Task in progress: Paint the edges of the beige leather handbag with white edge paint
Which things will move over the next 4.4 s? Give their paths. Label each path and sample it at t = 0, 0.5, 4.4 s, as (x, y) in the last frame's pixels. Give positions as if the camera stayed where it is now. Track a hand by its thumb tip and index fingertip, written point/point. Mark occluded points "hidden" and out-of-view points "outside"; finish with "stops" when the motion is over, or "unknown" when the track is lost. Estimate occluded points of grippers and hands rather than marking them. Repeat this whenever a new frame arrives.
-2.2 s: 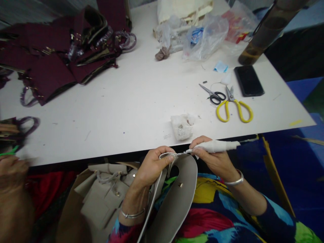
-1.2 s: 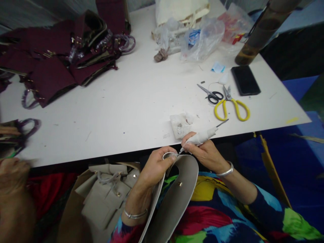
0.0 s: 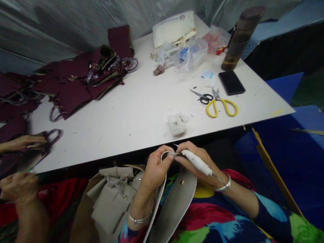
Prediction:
beige leather handbag: (171, 199) (170, 210) outside
white wrapped paint applicator tool: (197, 163) (203, 166) (189, 214)
left hand: (175, 155)/(174, 156) (178, 164)/(177, 156) outside
right hand: (178, 159)/(177, 155) (180, 164)/(180, 160) (158, 208)/(158, 180)

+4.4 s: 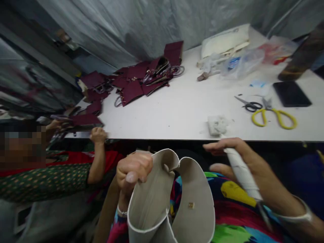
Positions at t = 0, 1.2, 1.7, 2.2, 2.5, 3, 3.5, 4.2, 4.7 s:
beige leather handbag: (170, 199) (207, 184) (206, 183) (204, 170) (207, 161) (210, 156) (208, 155) (209, 160) (212, 162)
white wrapped paint applicator tool: (243, 175) (250, 164) (236, 170) (226, 154) (236, 147) (260, 131) (247, 135) (252, 126) (246, 131)
left hand: (130, 175)/(144, 185) (135, 185)/(165, 183) (200, 142)/(210, 145) (213, 148)/(208, 147) (211, 140)/(206, 144) (215, 139)/(211, 143) (214, 138)/(210, 141) (215, 141)/(213, 143) (218, 143)/(215, 145)
right hand: (211, 167)/(213, 148) (220, 154)/(227, 150) (214, 155)/(219, 154) (211, 146)/(214, 144) (219, 139)/(220, 135) (234, 125)/(236, 125) (226, 129)/(226, 126) (232, 126)/(229, 128) (229, 132)/(227, 136)

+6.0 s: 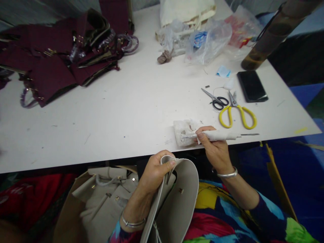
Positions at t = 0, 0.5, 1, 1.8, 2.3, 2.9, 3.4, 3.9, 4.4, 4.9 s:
beige leather handbag: (172, 201) (172, 201) (171, 202) (172, 206) (171, 213) (174, 230) (176, 237) (177, 239) outside hidden
white wrapped paint applicator tool: (219, 136) (219, 134) (217, 132) (210, 149) (215, 173) (219, 194) (212, 194) (207, 190) (213, 198) (257, 219)
left hand: (177, 161)/(173, 162) (177, 161)/(173, 162) (176, 160)/(172, 161) (176, 162)/(173, 162) (173, 163)/(169, 163) (176, 174)/(172, 172) (180, 179)/(177, 175) (183, 181)/(178, 178) (181, 185)/(178, 181) unknown
right hand: (199, 133)/(198, 137) (198, 131)/(197, 134) (199, 130)/(198, 134) (189, 153)/(188, 155) (185, 173)/(185, 170) (193, 179)/(187, 171) (187, 180)/(188, 178) (186, 182)/(187, 176) (189, 185)/(190, 180) (219, 189)/(215, 179)

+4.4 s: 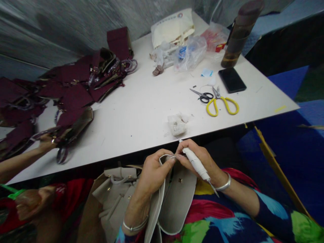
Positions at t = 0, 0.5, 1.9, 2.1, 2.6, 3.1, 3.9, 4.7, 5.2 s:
beige leather handbag: (171, 200) hidden (139, 180) (143, 180) (143, 184) (142, 189) (145, 185) (153, 182) (152, 186)
white wrapped paint applicator tool: (196, 164) (219, 164) (179, 192) (182, 191) (181, 188) (181, 186) (177, 188) (186, 189) (189, 188)
right hand: (178, 157)/(179, 153) (192, 148)/(192, 145) (161, 189)/(164, 179) (168, 182)/(167, 178) (169, 178)/(166, 175) (167, 176)/(166, 173) (168, 180)/(162, 178) (174, 178)/(169, 177) (176, 179)/(173, 174)

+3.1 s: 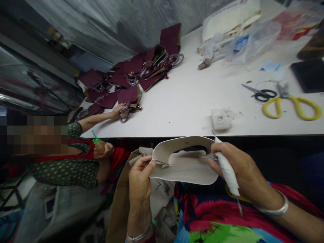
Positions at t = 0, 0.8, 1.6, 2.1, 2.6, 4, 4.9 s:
beige leather handbag: (184, 163) (184, 161) (191, 162) (192, 164) (190, 166) stops
white wrapped paint applicator tool: (228, 171) (222, 172) (233, 175) (239, 175) (238, 172) (234, 171) (248, 171)
left hand: (156, 160)/(152, 158) (158, 159)/(155, 158) (164, 162)/(162, 161) (163, 163)/(157, 159) (160, 164)/(153, 160) (161, 167)/(155, 162) (155, 170)/(148, 170)
right hand: (211, 159)/(211, 156) (211, 163)/(206, 159) (217, 163)/(215, 159) (221, 164)/(223, 156) (219, 163)/(223, 153) (216, 164)/(218, 153) (221, 160)/(228, 147)

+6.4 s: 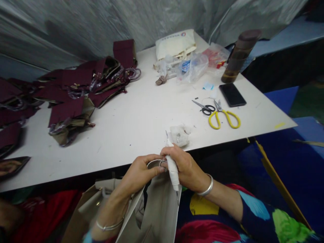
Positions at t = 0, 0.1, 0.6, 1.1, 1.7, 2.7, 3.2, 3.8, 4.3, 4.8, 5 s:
beige leather handbag: (154, 206) (157, 202) (159, 185) (166, 182) (170, 189) (178, 191) (164, 187) (164, 192) (165, 194) (165, 199) (166, 201)
white wrapped paint applicator tool: (173, 169) (175, 166) (213, 147) (207, 150) (212, 144) (198, 136) (205, 146) (196, 150) (201, 148) (200, 143) (200, 144)
left hand: (165, 168)/(166, 162) (166, 165)/(168, 161) (169, 149)/(168, 152) (174, 150)/(173, 152) (179, 155)/(180, 156) (189, 163)/(188, 165) (171, 150)/(169, 153) (172, 154)/(172, 155) (174, 156)/(174, 158) (175, 161)/(174, 161) (176, 161)/(175, 161)
right hand: (163, 164)/(161, 158) (165, 162)/(163, 156) (194, 140)/(194, 139) (187, 144)/(188, 141) (189, 141)/(189, 141) (188, 140)/(194, 149) (187, 141)/(187, 142) (181, 145)/(182, 144) (183, 143)/(183, 142) (182, 148)/(183, 152) (182, 149)/(182, 153)

